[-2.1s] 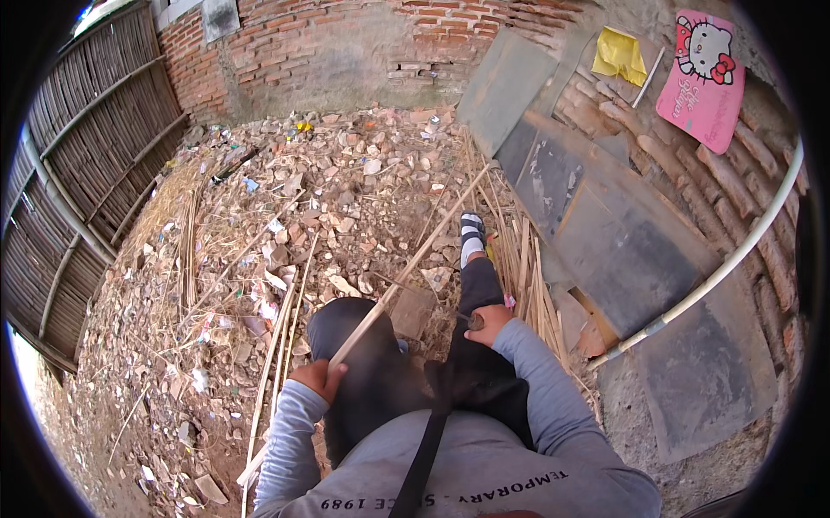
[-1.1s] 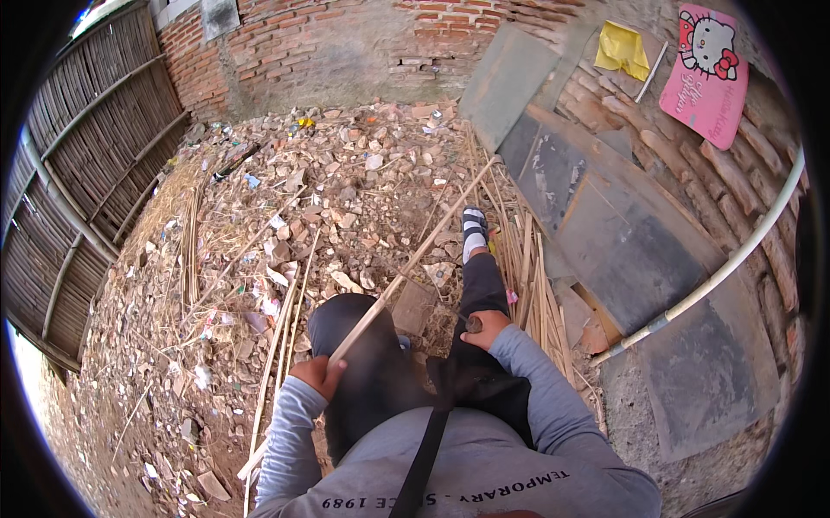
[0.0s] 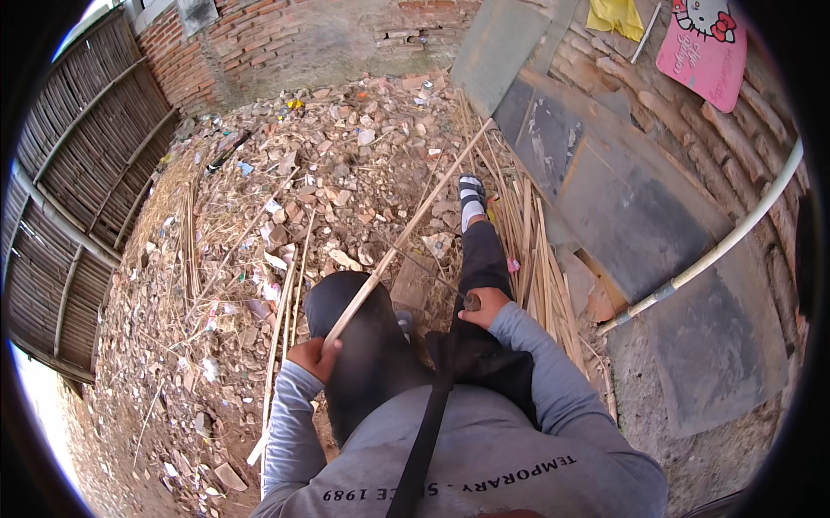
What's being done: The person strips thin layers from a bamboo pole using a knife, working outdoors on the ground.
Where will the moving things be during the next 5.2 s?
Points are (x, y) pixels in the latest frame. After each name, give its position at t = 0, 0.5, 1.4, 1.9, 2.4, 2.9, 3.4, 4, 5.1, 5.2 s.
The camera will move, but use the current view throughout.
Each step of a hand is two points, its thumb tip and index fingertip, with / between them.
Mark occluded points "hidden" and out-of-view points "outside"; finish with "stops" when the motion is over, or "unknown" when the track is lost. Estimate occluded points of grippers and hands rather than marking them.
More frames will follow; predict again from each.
long pale bamboo strip: (373, 280) (374, 278) (375, 278) (371, 273) (372, 277) (383, 278) (377, 275) (386, 287) stops
long knife with dark handle: (441, 281) (441, 280) (446, 281) (466, 287) (438, 280) (451, 278) (490, 252) (430, 272) (441, 282) (453, 279)
left hand: (338, 342)/(324, 358) (339, 342)/(323, 360) (339, 344)/(325, 359) (342, 337)/(333, 354) (347, 349)/(328, 360) (350, 346)/(330, 359) (350, 339)/(334, 352) (355, 341)/(336, 351) stops
right hand: (460, 316)/(468, 298) (460, 316)/(467, 300) (466, 312)/(473, 300) (483, 313)/(495, 301) (465, 316)/(472, 316) (466, 315)/(474, 315) (482, 305)/(489, 305) (475, 297)/(484, 287) (470, 314)/(476, 303) (473, 309)/(483, 298)

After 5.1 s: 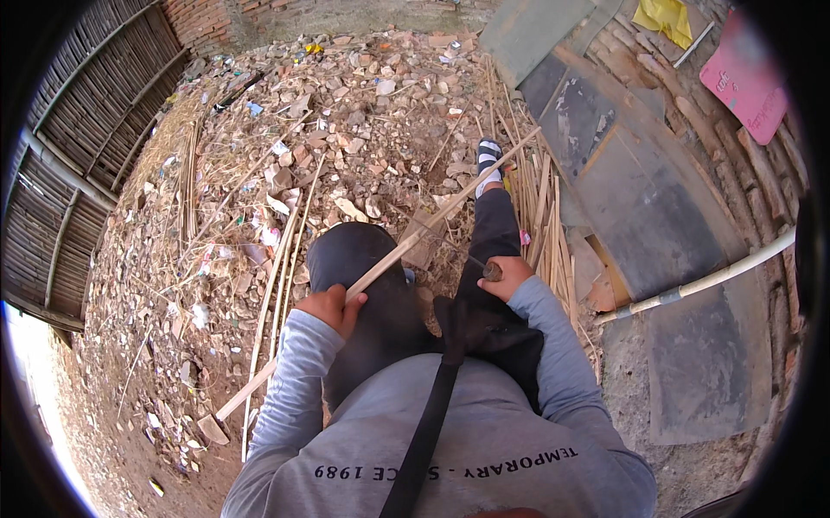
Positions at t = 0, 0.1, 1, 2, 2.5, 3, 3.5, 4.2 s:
long knife with dark handle: (454, 246) (466, 245) (453, 244) (469, 238) (454, 240) stops

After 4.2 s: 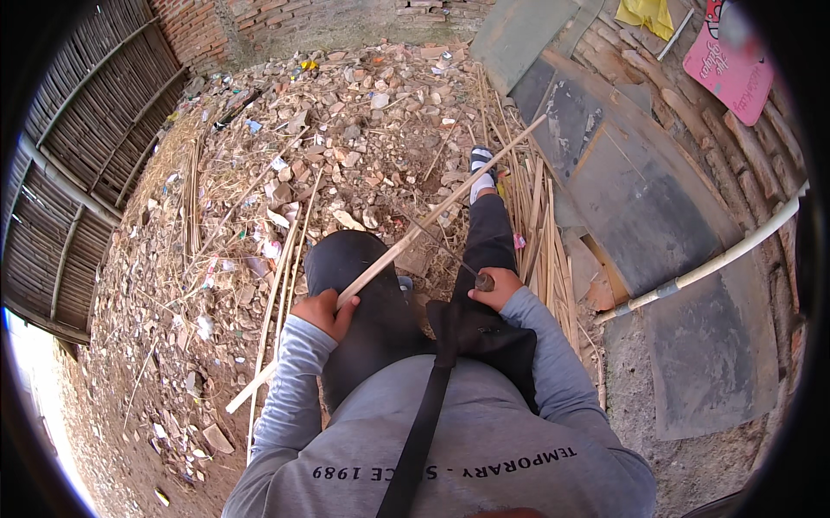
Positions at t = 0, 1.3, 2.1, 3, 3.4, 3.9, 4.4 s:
long pale bamboo strip: (399, 247) (399, 245) (399, 243) (388, 242) (390, 239) (386, 233) (384, 234)
long knife with dark handle: (446, 249) (443, 247) (462, 248) (456, 264) (488, 236) (491, 239) (469, 271)
right hand: (471, 293)/(480, 282) (475, 285)/(486, 273) (491, 292)/(500, 278) (477, 299)/(487, 285) (498, 288)/(506, 277) (502, 292)/(509, 279) (491, 302)/(500, 290)

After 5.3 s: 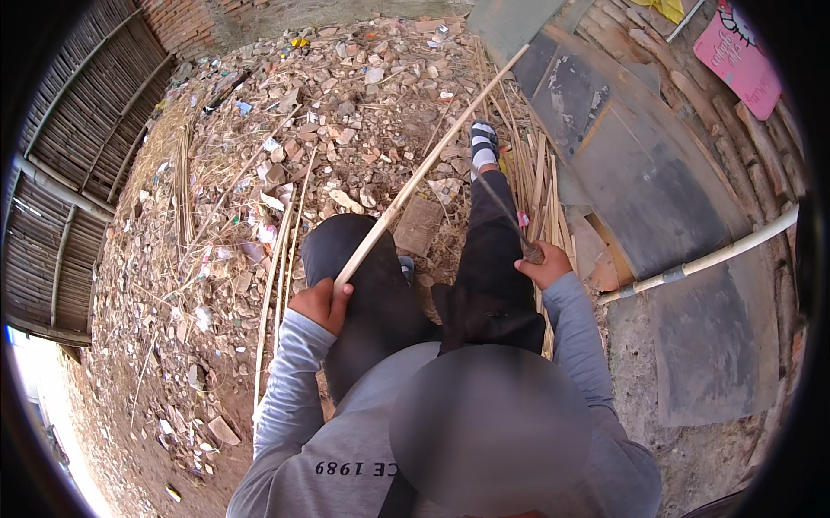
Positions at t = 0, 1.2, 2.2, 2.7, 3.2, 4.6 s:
long pale bamboo strip: (388, 216) (389, 253) (390, 244) (387, 244) stops
long knife with dark handle: (506, 214) (428, 231) (444, 207) (463, 197) (449, 219) (456, 215)
left hand: (348, 286)/(331, 301) (340, 317)/(320, 328) stops
right hand: (518, 263)/(527, 253) (477, 259)/(487, 248) (476, 247)/(484, 236) (481, 239)/(491, 226) (473, 255)/(481, 242) (477, 257)/(486, 246)

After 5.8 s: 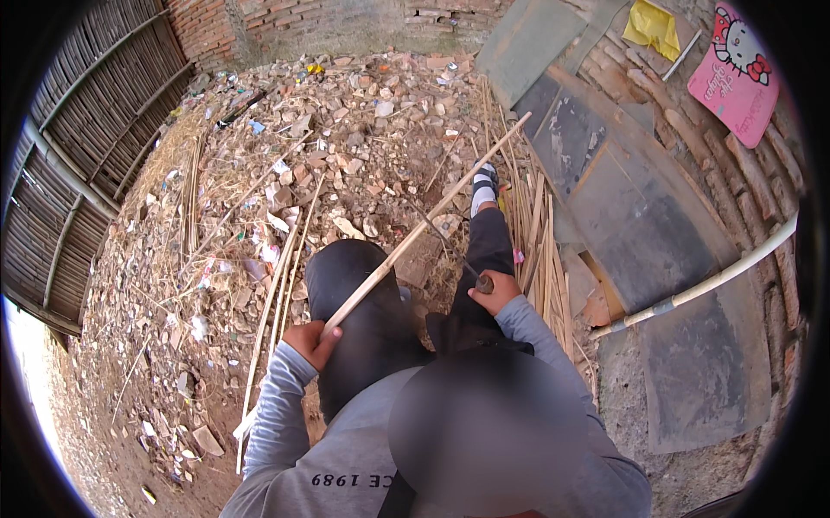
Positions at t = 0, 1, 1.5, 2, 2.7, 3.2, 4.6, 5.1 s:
long knife with dark handle: (453, 250) (451, 248) (451, 246) (453, 247) (454, 248) (475, 234) (473, 248) (463, 245)
right hand: (471, 292)/(481, 282) (471, 293)/(481, 283) (471, 292)/(482, 281) (471, 292)/(484, 285) (475, 290)/(486, 284) (500, 278)/(511, 275) (484, 284)/(494, 275) (478, 288)/(487, 277)

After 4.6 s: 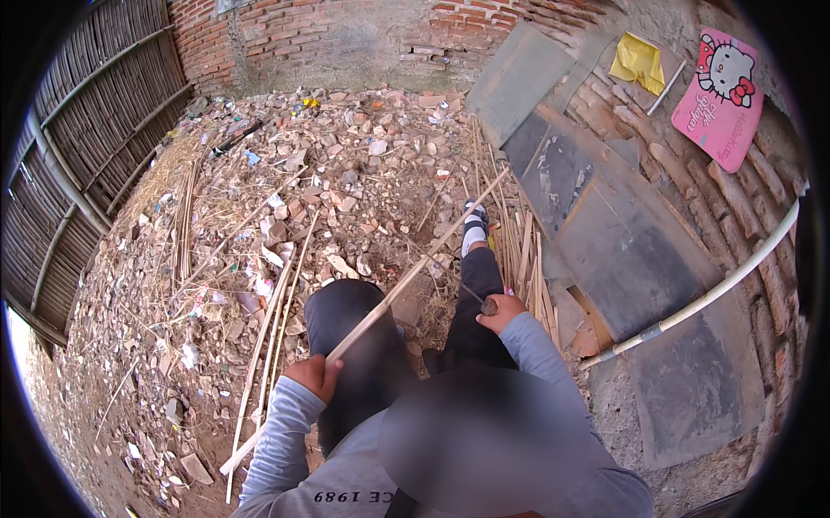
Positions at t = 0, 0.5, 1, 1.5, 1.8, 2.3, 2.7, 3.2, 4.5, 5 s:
long pale bamboo strip: (384, 304) (382, 305) (382, 304) (380, 307) (381, 306) (381, 306) (382, 305) (380, 305) (315, 282) (362, 292)
long knife with dark handle: (464, 286) (454, 284) (451, 291) (449, 293) (448, 294) (450, 295) (449, 296) (447, 295) (444, 308) (472, 301)
left hand: (338, 363)/(319, 376) (338, 362)/(320, 375) (338, 362)/(318, 375) (337, 361)/(317, 374) (338, 361)/(317, 374) (339, 360)/(316, 374) (338, 360)/(317, 374) (338, 361)/(316, 374) (311, 351)/(312, 370) (321, 352)/(309, 365)
right hand: (475, 320)/(485, 311) (470, 325)/(478, 314) (470, 327)/(478, 316) (465, 331)/(473, 323) (464, 332)/(473, 325) (465, 333)/(474, 326) (466, 334)/(475, 325) (466, 334)/(475, 327) (472, 339)/(479, 331) (478, 331)/(488, 326)

